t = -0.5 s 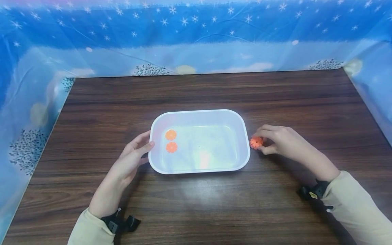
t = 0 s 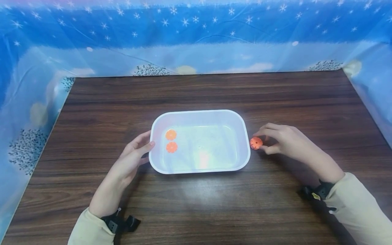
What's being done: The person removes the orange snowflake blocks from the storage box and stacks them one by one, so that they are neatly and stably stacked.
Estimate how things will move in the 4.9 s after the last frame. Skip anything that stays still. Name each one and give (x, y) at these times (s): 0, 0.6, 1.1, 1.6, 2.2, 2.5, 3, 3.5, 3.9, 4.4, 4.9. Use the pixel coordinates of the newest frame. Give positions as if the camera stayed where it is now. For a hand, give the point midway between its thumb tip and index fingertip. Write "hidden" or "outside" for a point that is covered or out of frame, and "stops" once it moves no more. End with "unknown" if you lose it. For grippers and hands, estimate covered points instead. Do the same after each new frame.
right hand: (251, 142) (244, 131) (216, 111) (181, 110) (167, 131) (164, 139) (165, 148) stops

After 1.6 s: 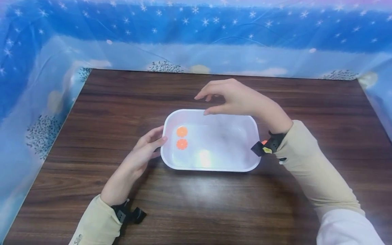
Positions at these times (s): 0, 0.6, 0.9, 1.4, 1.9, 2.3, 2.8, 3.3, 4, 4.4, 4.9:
orange snowflake block: (182, 144) (182, 144) (182, 144) (182, 144) (181, 144) (180, 145) (182, 145) (183, 142) (196, 123) (208, 119) (250, 116)
right hand: (198, 108) (181, 128) (177, 136) (177, 145) (178, 144) (177, 145) (179, 145) (179, 143) (193, 125) (204, 121) (243, 119)

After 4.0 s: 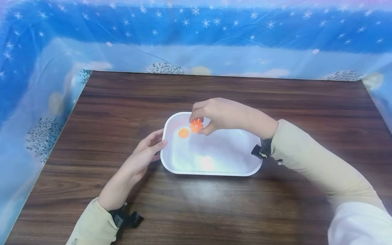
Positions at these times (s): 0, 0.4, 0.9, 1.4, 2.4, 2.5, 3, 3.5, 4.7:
orange snowflake block: (197, 126) (208, 122) (252, 119) (271, 131) (271, 147) stops
right hand: (193, 128) (205, 125) (244, 122) (264, 134) (263, 148) stops

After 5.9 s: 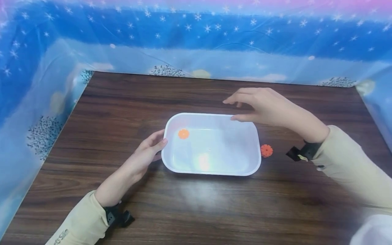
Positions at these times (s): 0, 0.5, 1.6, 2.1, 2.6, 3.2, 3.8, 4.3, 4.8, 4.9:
orange snowflake block: (184, 134) (184, 134) (184, 134) (183, 136) (184, 138) (184, 138) (185, 137) (189, 125) (213, 125) (220, 125)
right hand: (224, 113) (191, 119) (177, 135) (177, 138) (178, 140) (179, 141) (179, 138) (183, 129) (207, 129) (215, 130)

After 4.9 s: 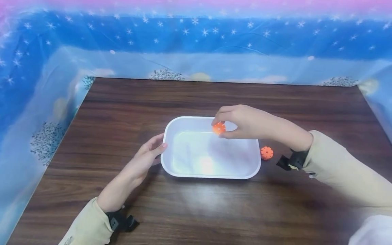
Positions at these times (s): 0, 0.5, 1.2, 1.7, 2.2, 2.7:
orange snowflake block: (219, 128) (245, 132) (270, 140) (272, 147) (270, 150) (269, 151)
right hand: (213, 133) (238, 135) (262, 142) (265, 147) (262, 151) (261, 152)

